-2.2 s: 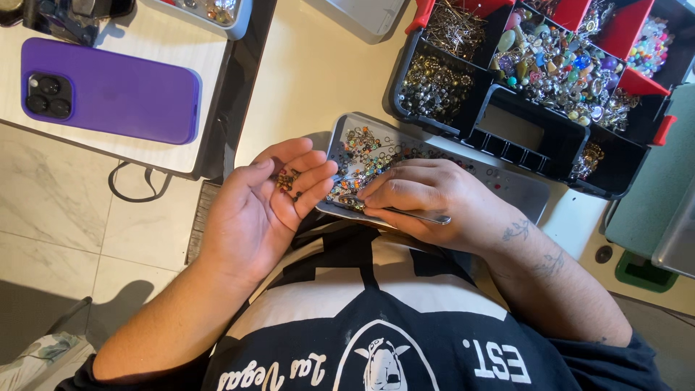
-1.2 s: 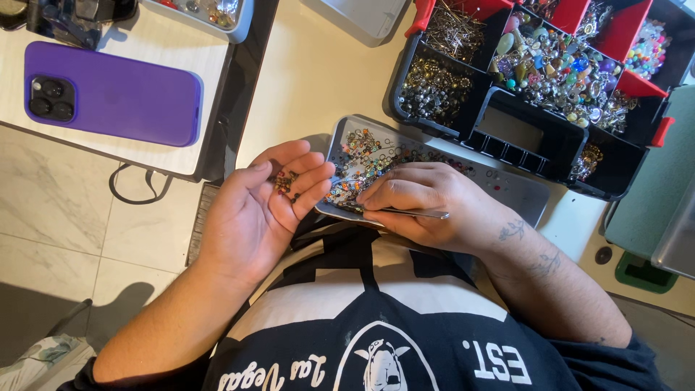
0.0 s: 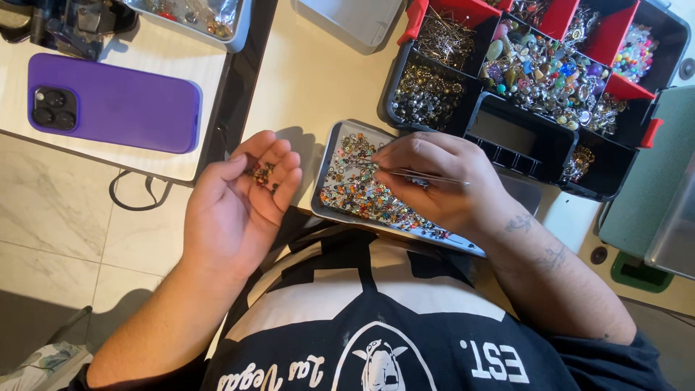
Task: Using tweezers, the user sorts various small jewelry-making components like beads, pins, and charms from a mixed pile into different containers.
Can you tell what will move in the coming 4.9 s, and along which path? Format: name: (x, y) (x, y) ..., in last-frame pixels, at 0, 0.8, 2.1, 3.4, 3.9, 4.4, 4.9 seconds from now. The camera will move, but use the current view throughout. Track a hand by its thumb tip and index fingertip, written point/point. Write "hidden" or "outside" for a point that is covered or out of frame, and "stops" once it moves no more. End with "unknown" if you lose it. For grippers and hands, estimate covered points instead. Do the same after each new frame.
metal tweezers: (404, 172) (406, 170) (397, 176) (417, 202) (457, 215) (466, 227) (510, 224)
handful of small beads: (264, 175) (277, 183) (263, 176) (292, 190) (283, 188) (279, 186) (275, 184)
left hand: (245, 162)/(269, 138) (261, 169)/(297, 147) (246, 161)/(275, 132) (277, 168)/(321, 150) (279, 175)/(299, 144) (282, 200)/(287, 171) (263, 159)/(293, 144)
right hand: (378, 178)/(385, 166) (377, 172)/(384, 163) (365, 183)/(373, 172) (374, 206)/(374, 188) (417, 216)/(422, 205) (431, 222)/(434, 212) (472, 218)/(474, 208)

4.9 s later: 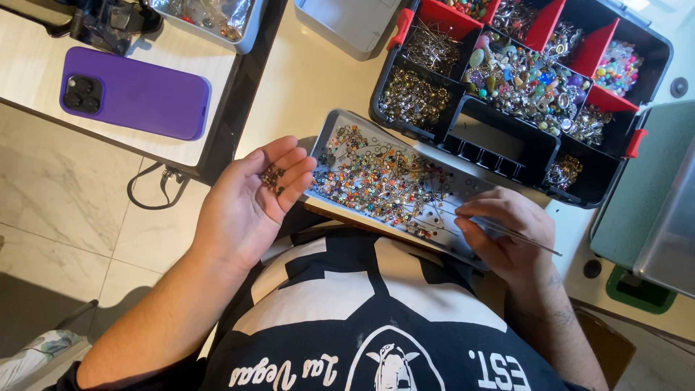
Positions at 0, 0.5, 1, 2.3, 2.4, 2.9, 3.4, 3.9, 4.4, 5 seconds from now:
metal tweezers: (494, 226) (489, 207) (495, 201) (410, 197) (402, 197) (380, 188) (383, 190) (404, 176) (390, 197) (381, 181)
handful of small beads: (271, 177) (266, 161) (263, 162) (255, 169) (254, 167) (256, 170) (256, 171) (255, 175) (284, 183) (263, 184)
left hand: (261, 152)/(291, 141) (250, 143)/(282, 122) (245, 144)/(274, 116) (237, 154)/(265, 132) (237, 152)/(268, 131) (238, 157)/(268, 137) (238, 157)/(266, 137) (240, 158)/(279, 139) (269, 166)/(309, 148) (246, 171)/(271, 156)
right hand: (458, 219)/(460, 210) (464, 199)/(474, 192) (466, 189)/(464, 178) (384, 204)/(384, 190) (376, 203)/(376, 191) (359, 195)/(355, 182) (360, 193)/(361, 186) (372, 180)/(376, 178) (359, 199)/(360, 186) (364, 185)/(363, 177)

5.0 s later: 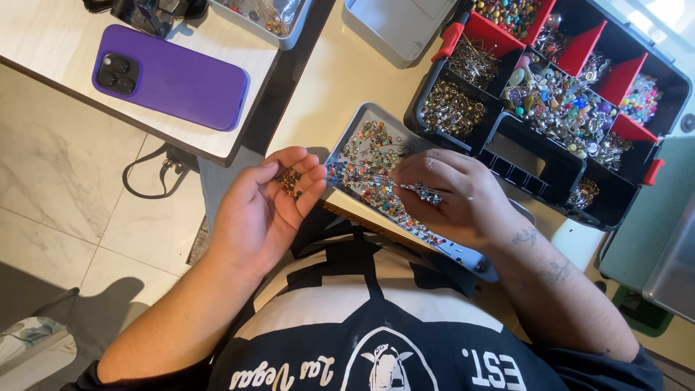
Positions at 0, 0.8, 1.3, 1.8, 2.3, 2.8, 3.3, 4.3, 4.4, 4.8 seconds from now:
metal tweezers: (415, 188) (409, 190) (411, 192) (413, 183) (418, 202) (403, 185) (436, 183) (404, 201) (404, 200) (439, 188)
handful of small beads: (290, 181) (292, 186) (292, 187) (293, 186) (301, 184) (291, 178) (293, 180) (285, 174) (285, 173) (286, 164)
left hand: (275, 167)/(301, 154) (279, 170)/(307, 159) (276, 172)/(306, 159) (277, 170)/(310, 157) (289, 171)/(324, 150) (279, 164)/(310, 148) (280, 168)/(318, 152) (271, 160)/(291, 153) (272, 160)/(292, 152) (271, 150)/(302, 141)
right hand: (397, 191)/(397, 183) (394, 191)/(393, 184) (395, 191)/(395, 189) (396, 182)/(398, 183) (388, 198)/(389, 188) (386, 187)/(388, 180) (404, 184)/(410, 179) (379, 200)/(385, 196) (379, 199)/(385, 196) (408, 183)/(411, 180)

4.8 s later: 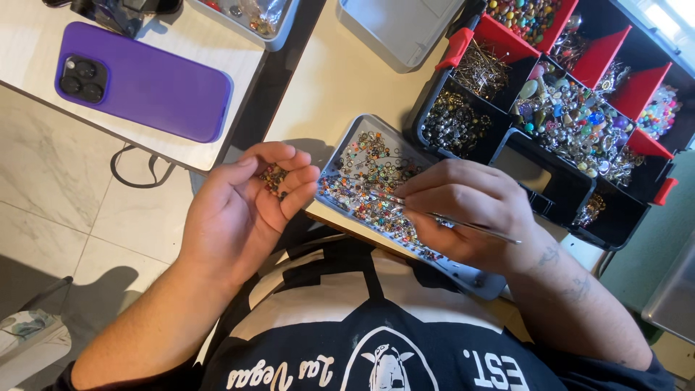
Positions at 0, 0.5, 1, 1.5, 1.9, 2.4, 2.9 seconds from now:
metal tweezers: (439, 216) (432, 221) (440, 203) (416, 190) (418, 192) (414, 192) (421, 199)
handful of small beads: (274, 179) (303, 205) (277, 188) (280, 190) (280, 193) stops
left hand: (256, 164)/(290, 154) (287, 190)/(329, 170) (257, 175)/(288, 159) (262, 175)/(292, 160) (262, 180)/(297, 162) (268, 184)/(306, 163) (266, 181)/(304, 161)
right hand: (405, 209)/(408, 206) (398, 224)/(406, 212) (406, 200)/(412, 194) (392, 187)/(397, 180) (395, 188)/(401, 182) (393, 187)/(398, 182) (394, 191)/(402, 191)

